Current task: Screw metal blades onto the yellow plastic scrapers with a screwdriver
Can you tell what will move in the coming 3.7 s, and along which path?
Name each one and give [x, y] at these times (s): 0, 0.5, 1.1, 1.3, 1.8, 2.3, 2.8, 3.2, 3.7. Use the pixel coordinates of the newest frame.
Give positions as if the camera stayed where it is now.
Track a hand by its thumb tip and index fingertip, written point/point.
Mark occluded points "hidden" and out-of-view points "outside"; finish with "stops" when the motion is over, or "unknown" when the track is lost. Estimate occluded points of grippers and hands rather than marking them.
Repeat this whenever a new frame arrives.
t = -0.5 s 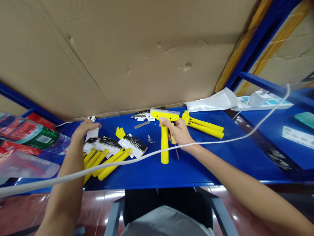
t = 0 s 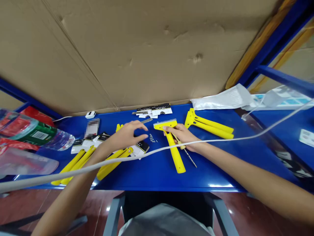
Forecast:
yellow plastic scraper with metal blade: [172, 142] [176, 143] [175, 149] [175, 145] [175, 146] [175, 148] [177, 157] [178, 156] [181, 134]
yellow-handled screwdriver: [185, 150] [189, 149] [188, 153] [188, 151] [187, 150] [188, 152] [189, 157] [191, 158] [190, 144]
left hand: [146, 134]/[145, 130] [158, 136]/[157, 137] [159, 126]/[160, 127] [153, 127]/[156, 128] [154, 139]/[155, 141] [151, 132]/[151, 134] [168, 132]/[170, 133] [171, 134]/[171, 132] [154, 116]/[157, 120]
right hand: [161, 128]/[165, 134] [164, 128]/[168, 135] [162, 134]/[167, 140] [164, 131]/[167, 137] [163, 132]/[167, 138] [163, 133]/[167, 140] [162, 140]/[166, 144] [161, 142]/[166, 146] [175, 116]/[176, 125]

